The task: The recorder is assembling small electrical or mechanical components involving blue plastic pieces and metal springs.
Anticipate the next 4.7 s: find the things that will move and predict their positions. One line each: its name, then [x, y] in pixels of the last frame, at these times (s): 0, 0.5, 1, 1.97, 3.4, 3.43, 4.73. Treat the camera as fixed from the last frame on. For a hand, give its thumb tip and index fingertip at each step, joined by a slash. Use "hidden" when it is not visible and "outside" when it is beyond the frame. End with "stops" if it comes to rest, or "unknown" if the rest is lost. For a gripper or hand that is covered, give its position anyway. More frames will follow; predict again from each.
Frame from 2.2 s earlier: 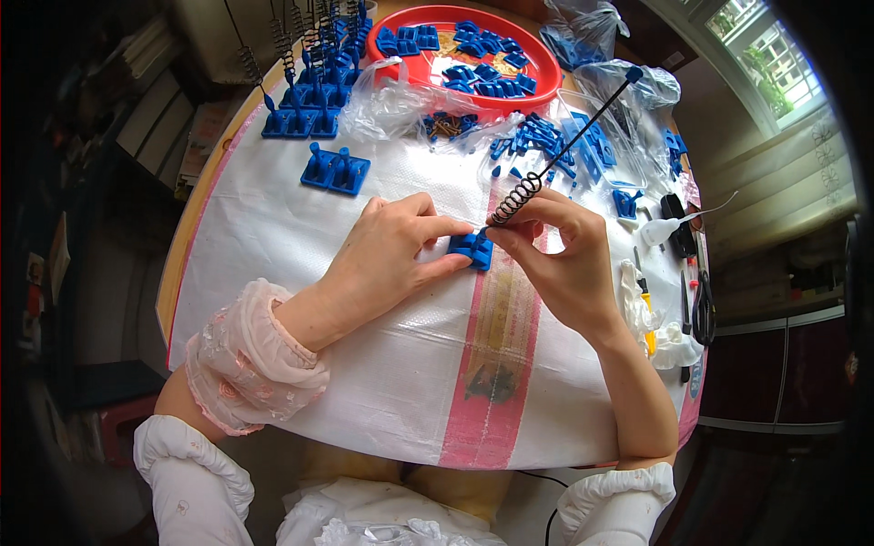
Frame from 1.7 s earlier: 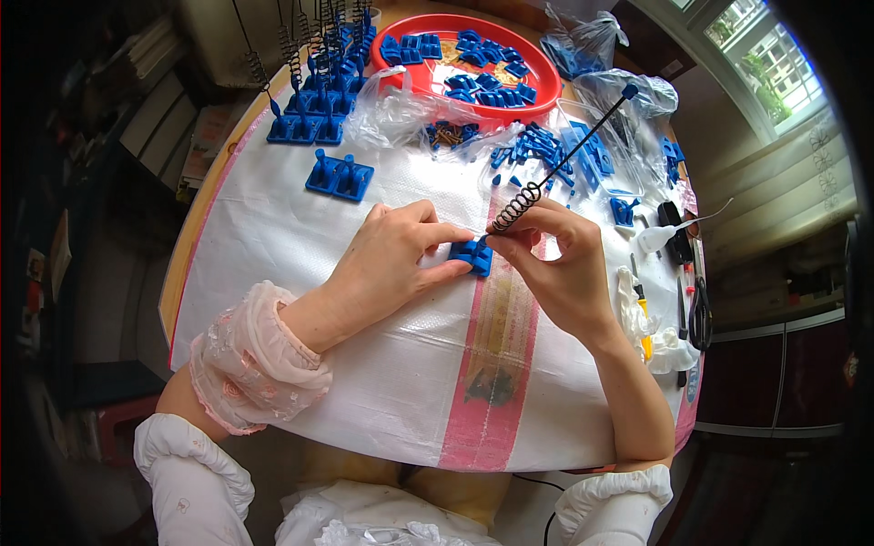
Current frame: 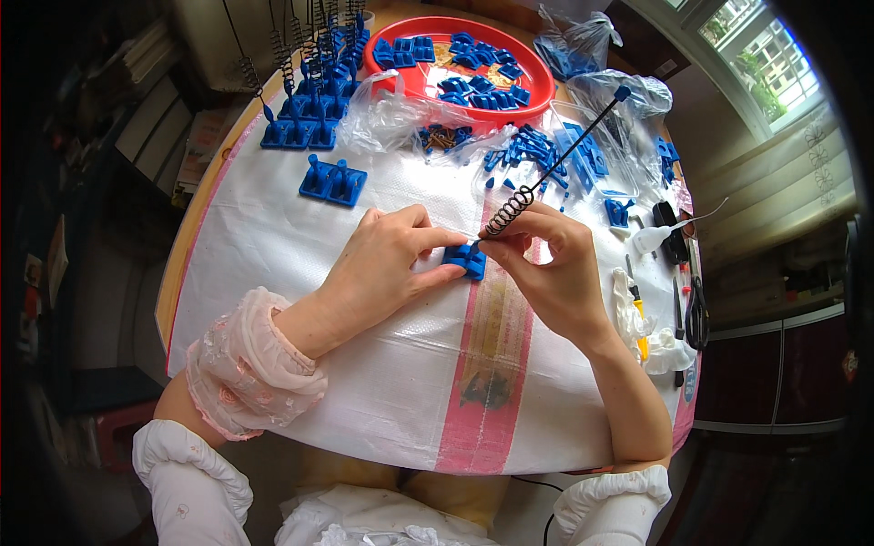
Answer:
black coiled spring rod with blue tip: [530, 191] [529, 190] [531, 191] [531, 191] [491, 171] [487, 171] [531, 176]
right hand: [488, 247]/[489, 235] [486, 248]/[490, 237] [487, 247]/[491, 236] [486, 248]/[490, 237] [517, 213]/[507, 200] [519, 212]/[508, 199] [492, 239]/[492, 220]

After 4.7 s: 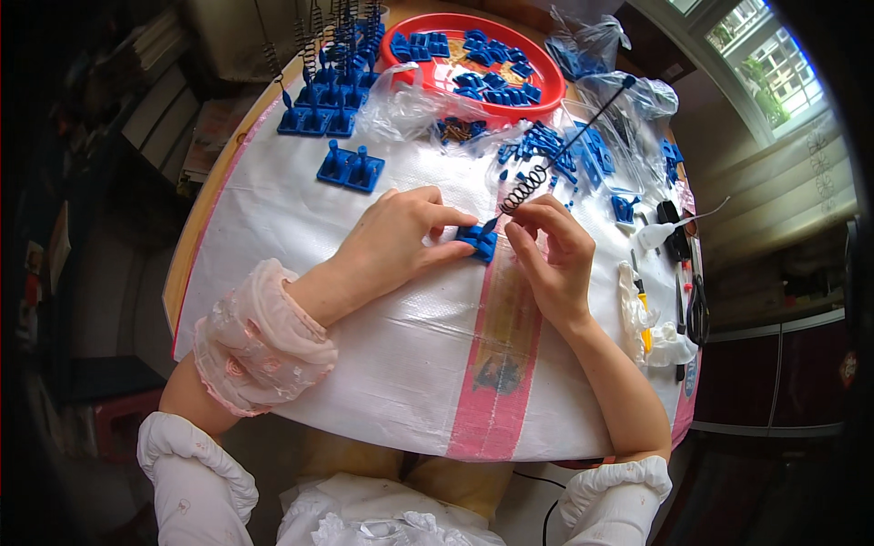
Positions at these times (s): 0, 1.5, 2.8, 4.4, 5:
left hand: [463, 249]/[475, 225] [466, 251]/[476, 226] [488, 242]/[485, 226] [480, 239]/[480, 225] [488, 240]/[479, 232]

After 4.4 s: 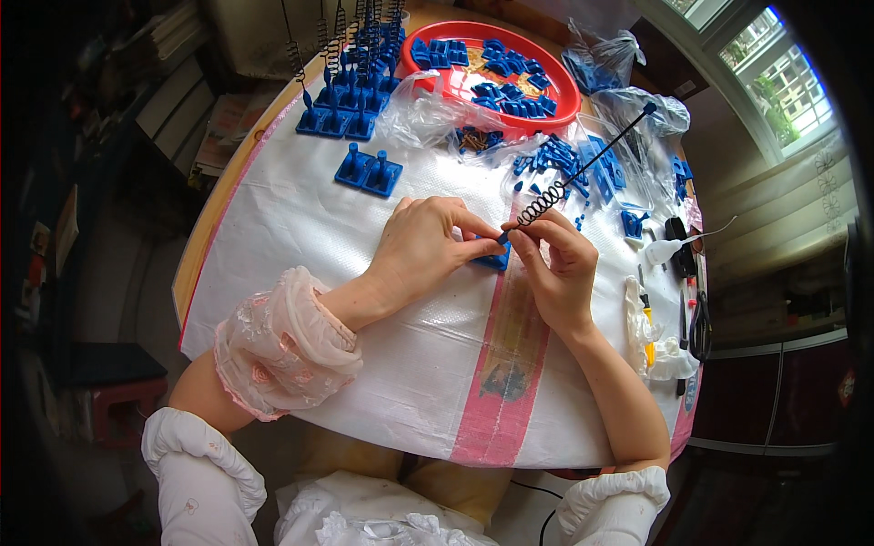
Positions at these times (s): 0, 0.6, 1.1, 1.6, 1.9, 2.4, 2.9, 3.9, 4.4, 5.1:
black coiled spring rod with blue tip: hidden [561, 186] [561, 186] [561, 186] [561, 186] [559, 185] [561, 186] [598, 199] [608, 205] [609, 222]
blue plastic base with stem: [496, 254] [496, 253] [497, 254] [497, 253] [495, 254] [495, 253] [496, 253] [479, 236] stops

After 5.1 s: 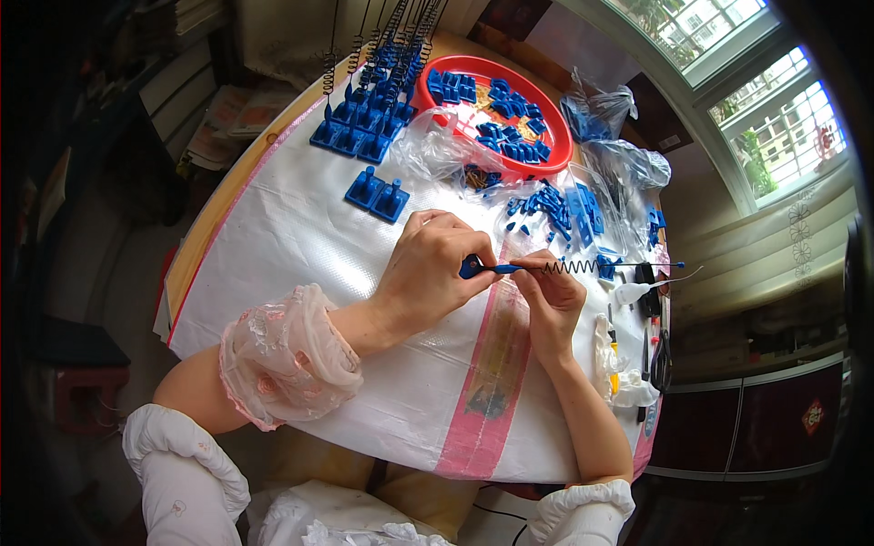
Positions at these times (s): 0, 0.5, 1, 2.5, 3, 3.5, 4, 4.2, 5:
black coiled spring rod with blue tip: [590, 266] [576, 247] [555, 237] [555, 238] [554, 236] [555, 237] [556, 237] [558, 239] [571, 239]
blue plastic base with stem: [471, 268] [475, 281] [482, 290] [481, 291] [481, 292] [483, 292] [482, 292] [484, 292] [481, 285]

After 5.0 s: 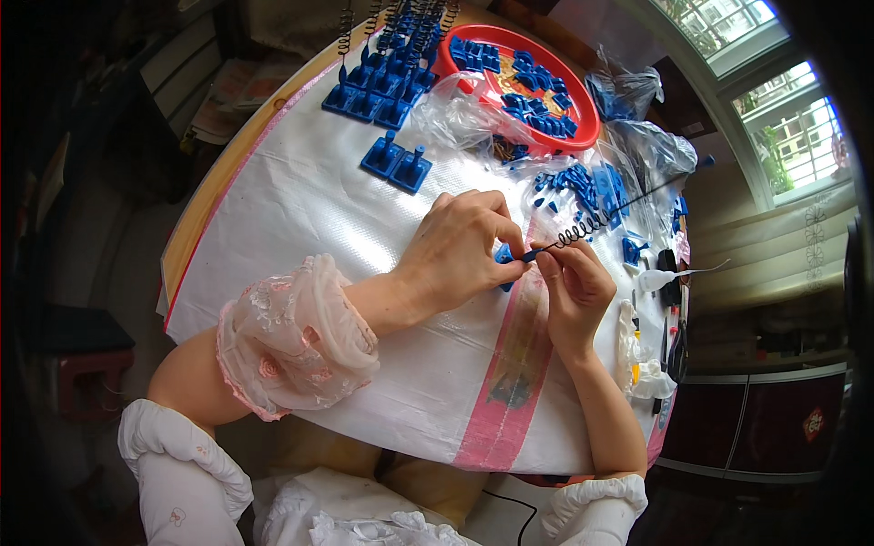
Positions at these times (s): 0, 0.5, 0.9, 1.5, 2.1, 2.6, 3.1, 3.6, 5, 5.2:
black coiled spring rod with blue tip: [604, 218] [625, 240] [626, 236] [626, 262] [605, 213] [589, 210] [587, 213] [615, 227] [585, 228] [584, 228]
blue plastic base with stem: [507, 263] [497, 247] [505, 246] [503, 247] [511, 287] [509, 290] [510, 292] [498, 278] stops
left hand: [516, 261]/[511, 252] [524, 257]/[517, 247] [526, 254]/[526, 247] [522, 244]/[523, 242] [526, 276]/[529, 267] [522, 275]/[532, 275] [524, 278]/[532, 278] [524, 267]/[528, 269] [501, 268]/[516, 256] [503, 268]/[515, 258]
right hand: [535, 259]/[538, 247] [546, 253]/[546, 242] [551, 250]/[551, 238] [548, 251]/[547, 237] [545, 254]/[545, 250] [539, 256]/[538, 254] [540, 255]/[540, 254] [546, 250]/[545, 249] [523, 265]/[531, 256] [523, 264]/[530, 255]

